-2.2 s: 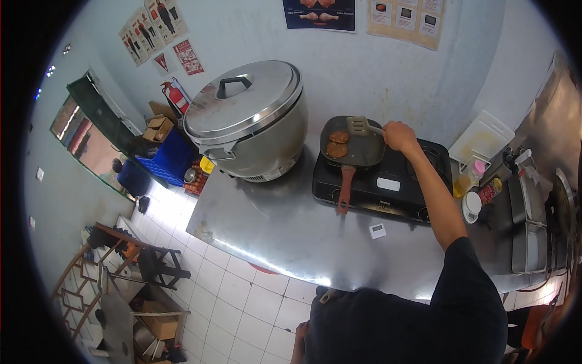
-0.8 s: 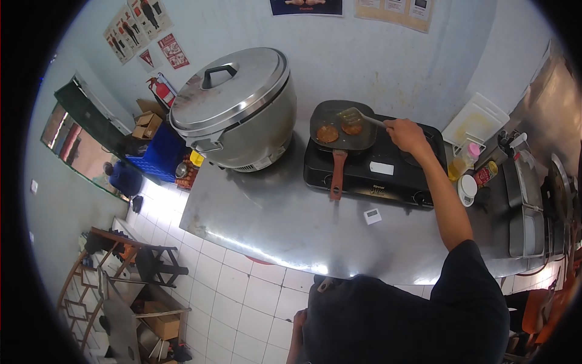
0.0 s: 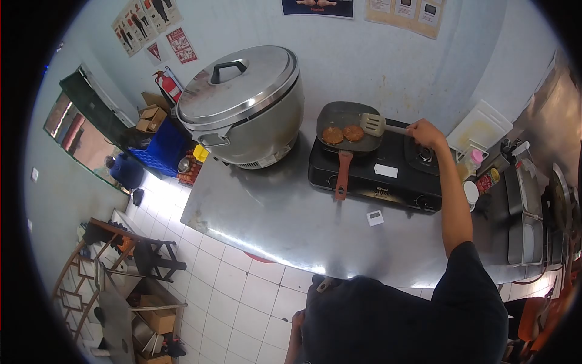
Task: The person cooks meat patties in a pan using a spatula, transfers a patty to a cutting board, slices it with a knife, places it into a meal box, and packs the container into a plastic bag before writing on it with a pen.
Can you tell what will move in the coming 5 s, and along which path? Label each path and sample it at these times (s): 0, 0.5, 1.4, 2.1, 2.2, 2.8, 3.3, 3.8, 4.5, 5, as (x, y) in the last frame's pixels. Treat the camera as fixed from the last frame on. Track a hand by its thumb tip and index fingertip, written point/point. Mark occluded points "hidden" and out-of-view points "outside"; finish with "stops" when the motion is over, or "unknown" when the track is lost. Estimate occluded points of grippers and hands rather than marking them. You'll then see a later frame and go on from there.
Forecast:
beige slotted spatula: (387, 127) (357, 130) (373, 124) (360, 125) (356, 121) (357, 128) (350, 142) (351, 137) (350, 133) (344, 131)
browned meat patty: (333, 136) (333, 136) (333, 136) (323, 131) (317, 130) (334, 137) hidden hidden hidden hidden
left hand: (305, 310)/(304, 309) (305, 308)/(303, 308) (305, 308)/(305, 310) (304, 310)/(306, 311) (304, 309)/(305, 310) (306, 312)/(307, 312) (306, 312)/(306, 313) (294, 269)/(292, 269) (348, 170)/(347, 177) (355, 172)/(355, 180)
right hand: (410, 131)/(409, 132) (381, 137)/(378, 135) (392, 120)/(391, 121) (388, 120)/(387, 125) (381, 118)/(380, 122) (379, 128)/(377, 123) (371, 145)/(366, 144) (370, 139)/(366, 138) (368, 139)/(366, 136) (358, 127)/(360, 130)

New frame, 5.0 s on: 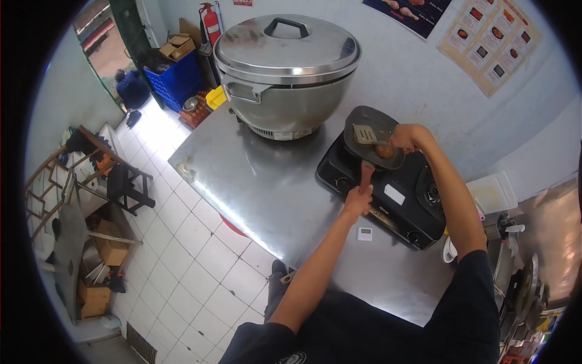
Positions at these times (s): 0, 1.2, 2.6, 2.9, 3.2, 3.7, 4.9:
beige slotted spatula: (377, 142) (400, 145) (404, 139) (414, 138) (407, 153) (388, 159) (395, 143)
browned meat patty: (385, 151) (385, 151) (377, 144) (378, 143) (363, 149) (357, 141) (359, 125)
left hand: (373, 186)/(368, 194) (373, 185)/(371, 193) (369, 185)/(366, 192) (362, 181)/(359, 187) stops
right hand: (394, 145)/(393, 149) (416, 155)/(411, 152) (424, 148)/(424, 143) (436, 151)/(434, 141) (438, 161)/(433, 156) (418, 170)/(413, 165) (421, 142)/(427, 145)

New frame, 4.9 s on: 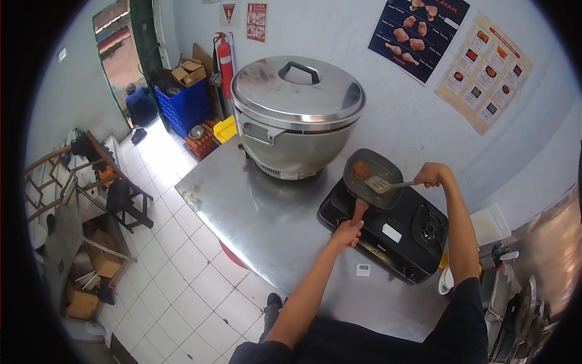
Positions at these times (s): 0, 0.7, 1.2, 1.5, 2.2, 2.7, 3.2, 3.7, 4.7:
beige slotted spatula: (394, 186) (381, 187) (379, 189) (380, 193) (382, 190) (387, 194) (385, 196) (406, 200) hidden
browned meat patty: (361, 169) (363, 168) (362, 168) (365, 172) (366, 171) (370, 173) (371, 175) (396, 172) outside
left hand: (364, 221)/(359, 226) (367, 222)/(361, 226) (336, 230)/(334, 233) (349, 229)/(342, 234) (343, 250)/(338, 236) (261, 318)/(261, 317) (258, 317)/(257, 316) (260, 313)/(258, 312) outside/(287, 360)
right hand: (417, 184)/(423, 187) (395, 199)/(396, 195) (388, 201)/(388, 200) (389, 206)/(388, 205) (390, 205)/(389, 204) (389, 212)/(391, 211) (387, 211)/(389, 211) (411, 217)/(409, 215) unknown

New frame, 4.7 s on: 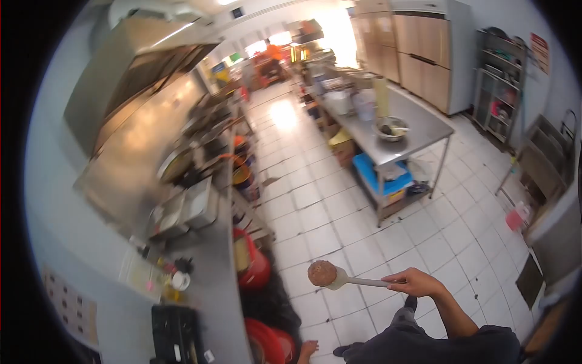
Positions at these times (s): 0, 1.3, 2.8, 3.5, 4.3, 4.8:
beige slotted spatula: (355, 281) (482, 111) hidden (354, 49) (317, 52) (307, 57)
browned meat patty: (322, 273) (471, 111) hidden (348, 52) (312, 56) (303, 61)
left hand: (317, 340)/(318, 341) (470, 138)/(468, 143) unknown
right hand: (390, 289)/(385, 283) (491, 113)/(491, 115) unknown

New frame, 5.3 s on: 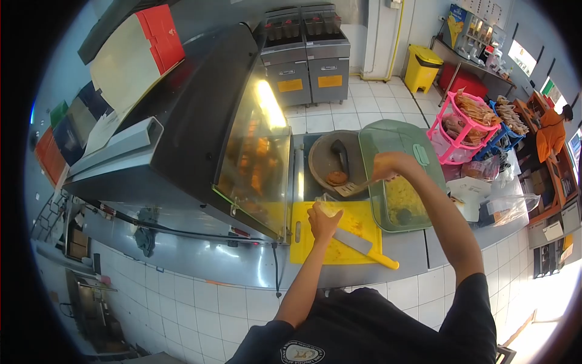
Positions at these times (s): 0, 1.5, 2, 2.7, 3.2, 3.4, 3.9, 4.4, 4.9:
beige slotted spatula: (360, 186) (323, 171) stops
clear plastic glove: (326, 204) (308, 269) (313, 260) (319, 230) (295, 169) (303, 178) (303, 190) stops
yellow-handled knife: (362, 247) (362, 247) (362, 247) (360, 246) (354, 257) (372, 255) (373, 255) (352, 256) (341, 257)
left hand: (333, 211)/(319, 208) (301, 256)/(299, 254) (308, 251)/(314, 246) (312, 229)/(311, 230) (296, 168)/(290, 170) (303, 173)/(303, 176) (307, 296)/(310, 299) (276, 346)/(277, 347) (278, 333)/(279, 334)
right hand: (378, 181)/(389, 181) (316, 270)/(320, 260) (321, 282)/(326, 269) (376, 256)/(380, 247) (375, 283)/(379, 273) (379, 285)/(384, 278) (363, 282)/(367, 284) (338, 283)/(341, 287) (325, 286)/(330, 288)

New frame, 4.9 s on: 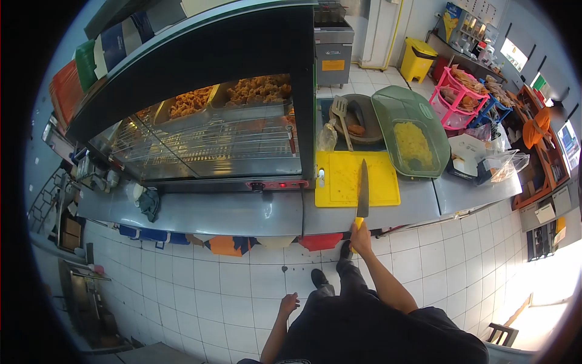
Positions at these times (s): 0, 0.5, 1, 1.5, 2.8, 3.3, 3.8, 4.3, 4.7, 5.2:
beige slotted spatula: (344, 123) (344, 123) (344, 123) (344, 123) (351, 106) (354, 106) (357, 103) (352, 108) (351, 116) (359, 160)
browned meat patty: (356, 129) (356, 129) (356, 129) (356, 129) (356, 129) (356, 129) (355, 129) (353, 123) (355, 124) (368, 172)
yellow-handled knife: (363, 200) (352, 198) (343, 199) (355, 197) (411, 128) (384, 149) (382, 148) (378, 147) (377, 150) (396, 195)
left hand: (297, 294)/(297, 297) (293, 298)/(295, 303) (295, 290)/(296, 296) (299, 283)/(300, 289) (345, 114)/(342, 116) (346, 106)/(344, 105) (351, 109)/(350, 111) (349, 122)/(347, 120) (346, 142)/(345, 130) (351, 188)/(347, 177)
right hand: (354, 223)/(357, 228) (345, 223)/(350, 228) (345, 225)/(353, 226) (358, 227)/(365, 227) (435, 133)/(435, 131) (399, 167)/(402, 159) (396, 167)/(398, 157) (392, 167)/(394, 157) (390, 174)/(393, 162) (417, 217)/(418, 203)

